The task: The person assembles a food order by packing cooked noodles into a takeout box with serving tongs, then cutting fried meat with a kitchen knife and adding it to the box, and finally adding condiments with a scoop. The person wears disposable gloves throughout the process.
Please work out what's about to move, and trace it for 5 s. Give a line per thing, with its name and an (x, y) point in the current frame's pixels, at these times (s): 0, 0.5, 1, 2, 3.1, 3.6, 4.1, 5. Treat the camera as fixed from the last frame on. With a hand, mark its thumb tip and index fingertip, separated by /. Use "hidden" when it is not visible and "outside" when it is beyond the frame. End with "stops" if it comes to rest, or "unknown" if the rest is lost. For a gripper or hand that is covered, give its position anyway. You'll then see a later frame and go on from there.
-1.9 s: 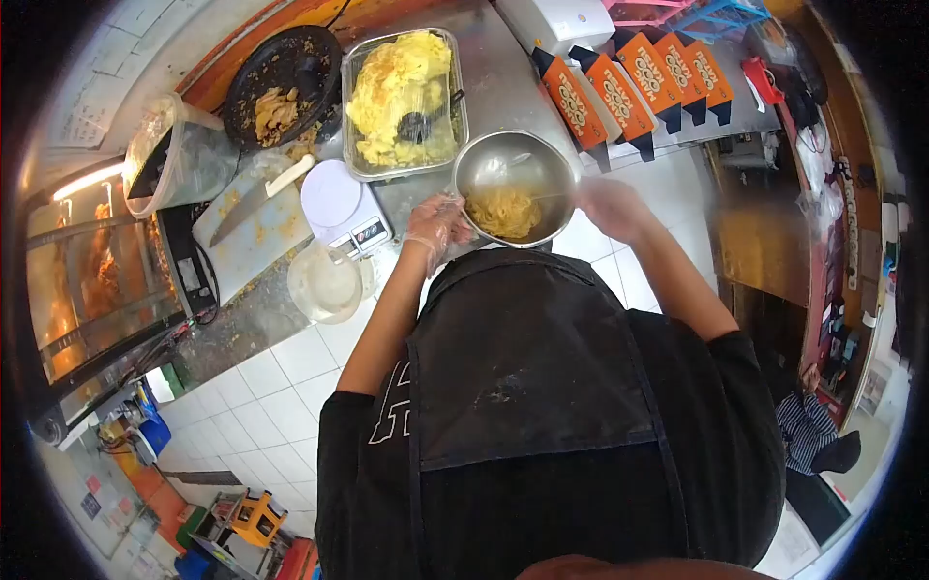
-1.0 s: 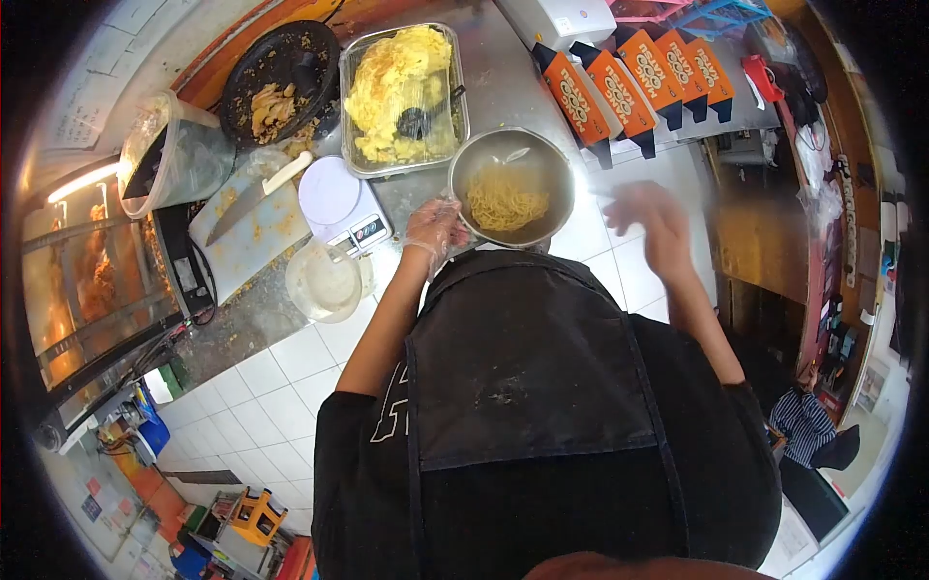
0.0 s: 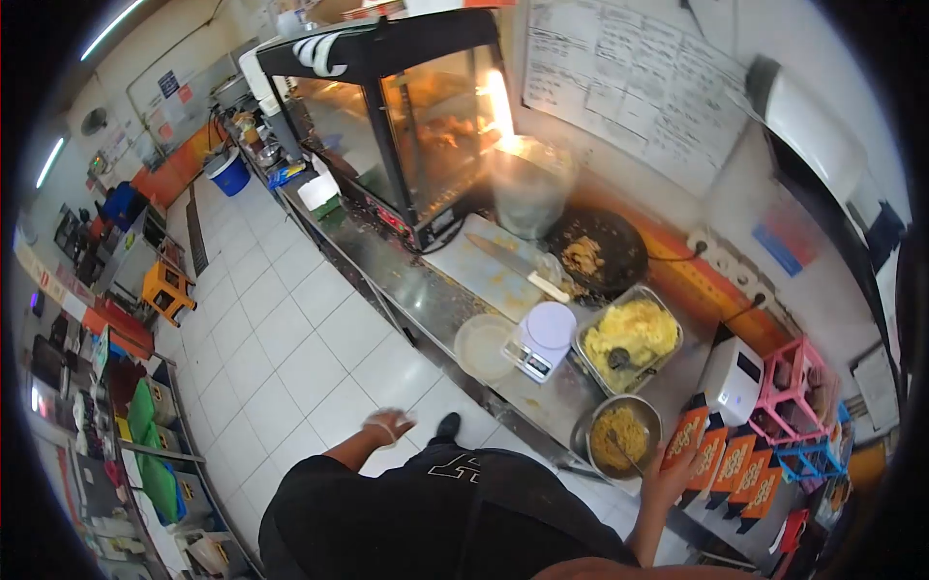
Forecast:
left hand: (414, 424)/(402, 419) (346, 372)/(345, 370) (308, 357)/(313, 358) (326, 253)/(328, 243) (336, 229)/(368, 251) (315, 218)/(349, 219) (330, 258)/(346, 248) (413, 367)/(417, 368)
right hand: (664, 444)/(695, 432) (360, 179)/(351, 154) (349, 109)/(344, 90) (276, 228)/(290, 227) (278, 275)/(289, 278) (293, 304)/(305, 306) (331, 267)/(346, 275) (348, 517)/(354, 522)

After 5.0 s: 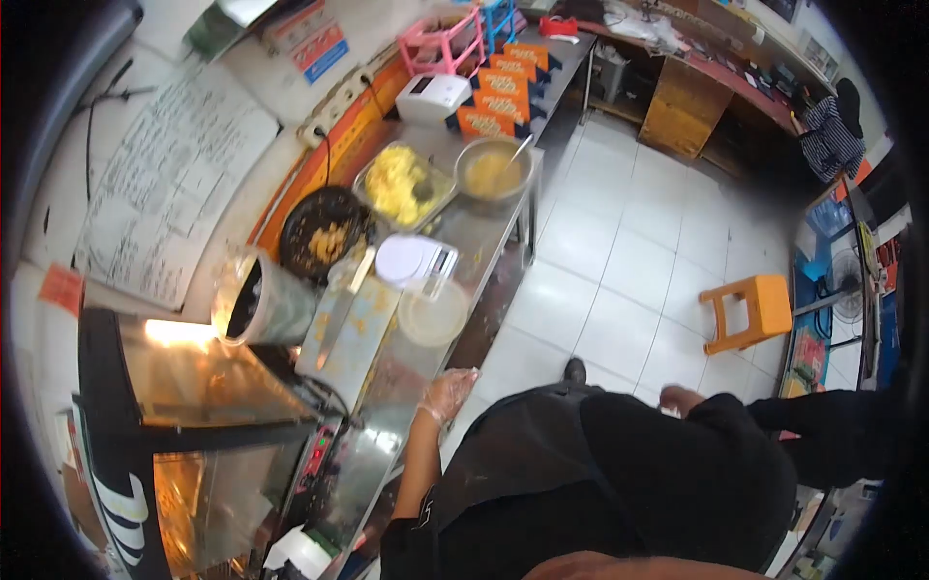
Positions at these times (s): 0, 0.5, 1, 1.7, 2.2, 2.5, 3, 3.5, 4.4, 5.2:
paper takeout box with white inside: hidden hidden hidden hidden hidden hidden outside outside outside (538, 128)
round clear plastic container: (433, 312) (378, 303) (366, 291) (349, 312) stops
left hand: (473, 375)/(473, 378) (417, 312)/(410, 310) (395, 257)/(388, 279) (490, 157)/(486, 167) (466, 167)/(463, 190) (470, 163)/(476, 185) (456, 7)/(446, 15) outside outside (511, 115)/(501, 133)
right hand: (654, 413)/(656, 405) (623, 298)/(625, 295) (614, 261)/(624, 271) (608, 159)/(609, 158) (622, 187)/(618, 184) (600, 136)/(597, 130) outside outside outside (534, 46)/(522, 61)

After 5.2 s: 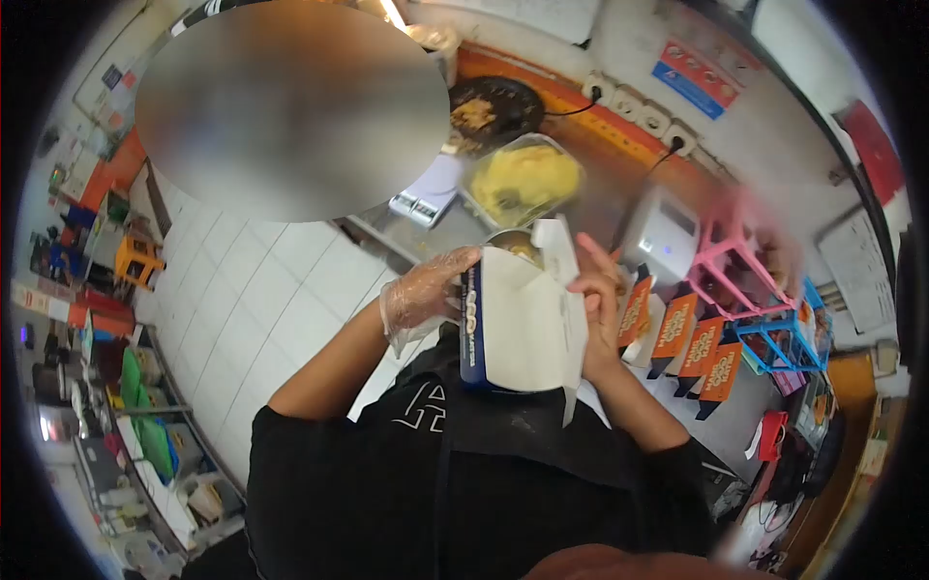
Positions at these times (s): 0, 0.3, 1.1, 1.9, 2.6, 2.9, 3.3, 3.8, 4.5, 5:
stainless steel mixing bowl: (512, 246) (512, 246) (512, 246) (515, 271) (395, 209) (362, 187) (351, 173) (347, 171) (348, 168) (356, 170)
metal fork: hidden hidden hidden hidden (409, 214) (358, 174) (341, 158) (324, 143) (306, 129) (317, 125)
portion of cooked yellow noodles: (523, 254) (523, 254) (523, 254) (518, 279) (409, 222) (379, 201) (350, 185) (342, 186) stops
paper takeout box with white inside: (520, 319) (422, 261) (352, 187) stops
left hand: (473, 250)/(487, 252) (357, 234)/(368, 222) (310, 208)/(316, 211) (473, 263)/(475, 255) (367, 218)/(369, 231) (333, 205)/(339, 213) (331, 202)/(337, 206) (328, 203)/(335, 204) (326, 220)/(330, 211) (331, 206)/(337, 207)
right hand: (592, 300)/(566, 277) (443, 282)/(475, 216) (524, 311)/(546, 314) (553, 304)/(543, 319) (419, 193)/(433, 212) (349, 145)/(367, 156) (322, 129)/(338, 134) (306, 126)/(322, 131) (283, 114)/(295, 116) (293, 119)/(303, 118)

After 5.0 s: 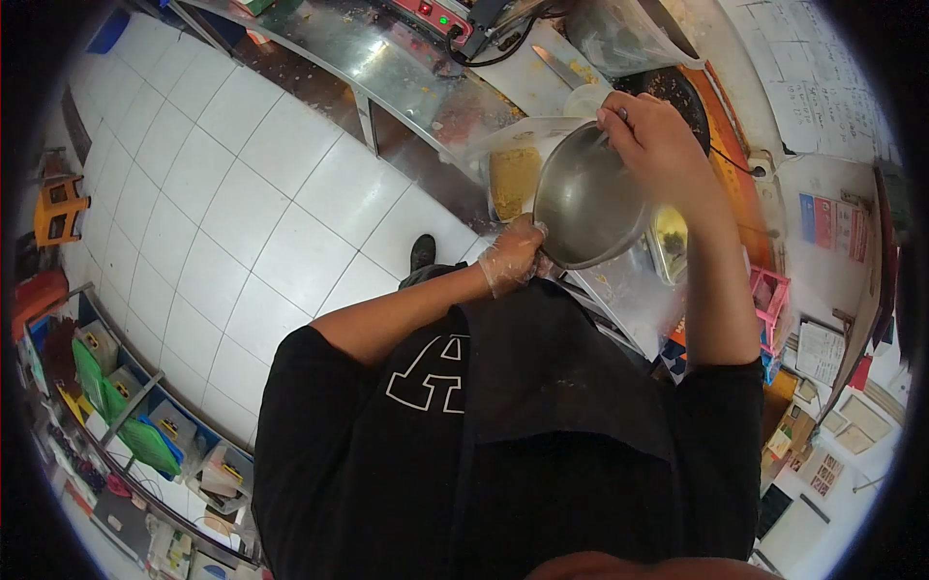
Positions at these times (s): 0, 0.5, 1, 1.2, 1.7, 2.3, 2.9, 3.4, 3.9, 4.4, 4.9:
stainless steel mixing bowl: (591, 194) (635, 274) (647, 324) stops
metal fork: (607, 132) (634, 261) (650, 340) (650, 324) (684, 310) (562, 211) (564, 208) (622, 232) (650, 338) stops
portion of cooked yellow noodles: (514, 180) (514, 180) (514, 180) (514, 180) (514, 180) (514, 179) (523, 182) (510, 165) (524, 163) stops
paper takeout box with white inside: (511, 165) (511, 165) (511, 165) (511, 165) (511, 165) (533, 172) (543, 181) (538, 164) (551, 166) stops
left hand: (544, 239)/(544, 235) (598, 246)/(606, 225) (638, 293)/(637, 276) (612, 285)/(612, 267) (487, 219)/(473, 191) (483, 189)/(482, 154) (490, 170)/(497, 148) (487, 144)/(486, 129) (402, 162)/(400, 169) (302, 155)/(297, 156) (251, 143)/(237, 146)
right hand: (606, 118)/(610, 119) (688, 264)/(682, 260) (669, 355)/(665, 345) (665, 353)/(665, 344) (697, 313)/(691, 302) (586, 234)/(586, 228) (590, 236)/(589, 223) (663, 271)/(653, 262) (654, 363)/(651, 357) (644, 374)/(647, 378) (480, 241)/(485, 242)

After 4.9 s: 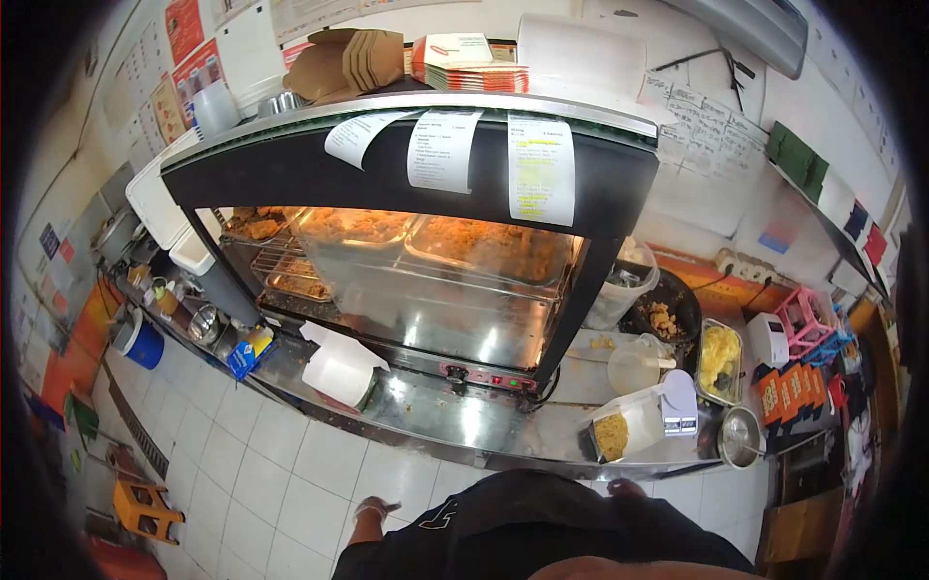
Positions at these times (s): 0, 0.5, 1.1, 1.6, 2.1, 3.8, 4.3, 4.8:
breaded fried meat cutlet: hidden hidden hidden hidden hidden hidden (226, 223) (217, 242)
left hand: (399, 503)/(382, 506) (430, 447)/(427, 454) (452, 380)/(457, 371) (441, 382)/(459, 384) (475, 392)/(489, 391) (249, 218)/(247, 203) (219, 225)/(215, 218) (211, 252)/(220, 243)
right hand: (608, 490)/(610, 487) (573, 481)/(578, 481) (442, 456)/(450, 450) (441, 462)/(452, 452) (499, 470)/(503, 467) (457, 408)/(463, 420) (446, 401)/(452, 411) (458, 410)/(460, 415)

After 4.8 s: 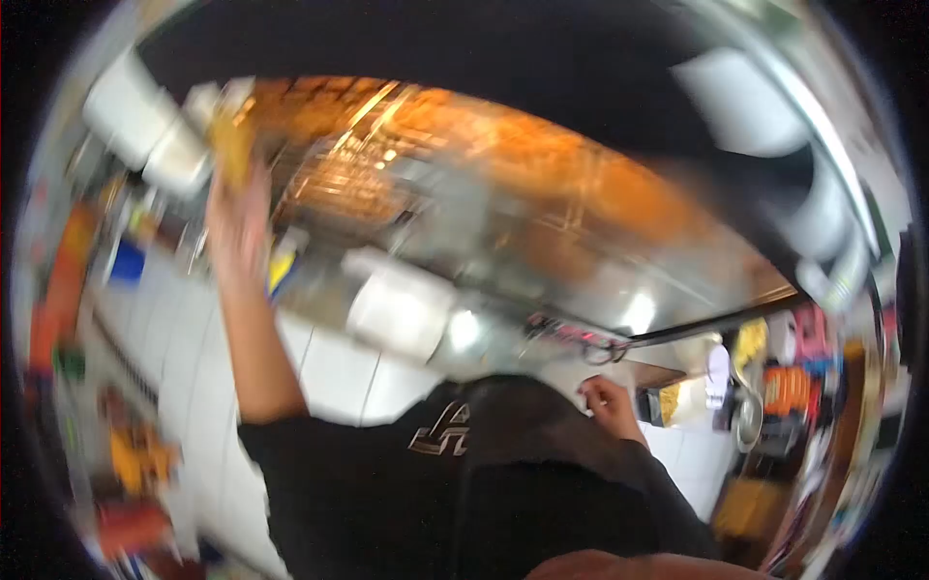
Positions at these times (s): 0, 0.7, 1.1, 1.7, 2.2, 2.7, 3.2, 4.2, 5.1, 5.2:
paper takeout box with white inside: (678, 400) (678, 400) (686, 400) (697, 401) stops
breaded fried meat cutlet: (232, 141) (560, 345) (681, 399) (666, 346) (659, 344) stops
kitchen knife with white handle: (687, 326) (687, 326) (687, 326) (687, 326) (687, 326) (693, 326) (776, 343) (660, 370) (664, 358) (661, 365)
left hand: (221, 160)/(236, 141) (562, 331)/(554, 311) (686, 391)/(683, 380) (665, 350)/(662, 343) (653, 364)/(642, 355) (670, 363)/(667, 340) (664, 354)/(671, 329) (677, 349)/(677, 326) (671, 345)/(682, 329) (690, 345)/(697, 330)
right hand: (584, 388)/(582, 392) (702, 407)/(710, 406) (707, 415)/(702, 414) (710, 429)/(708, 426) (748, 357)/(747, 348) (722, 347)/(723, 333) (796, 377)/(796, 370) (671, 412)/(675, 403) (668, 399)/(669, 401) (668, 399)/(670, 400)

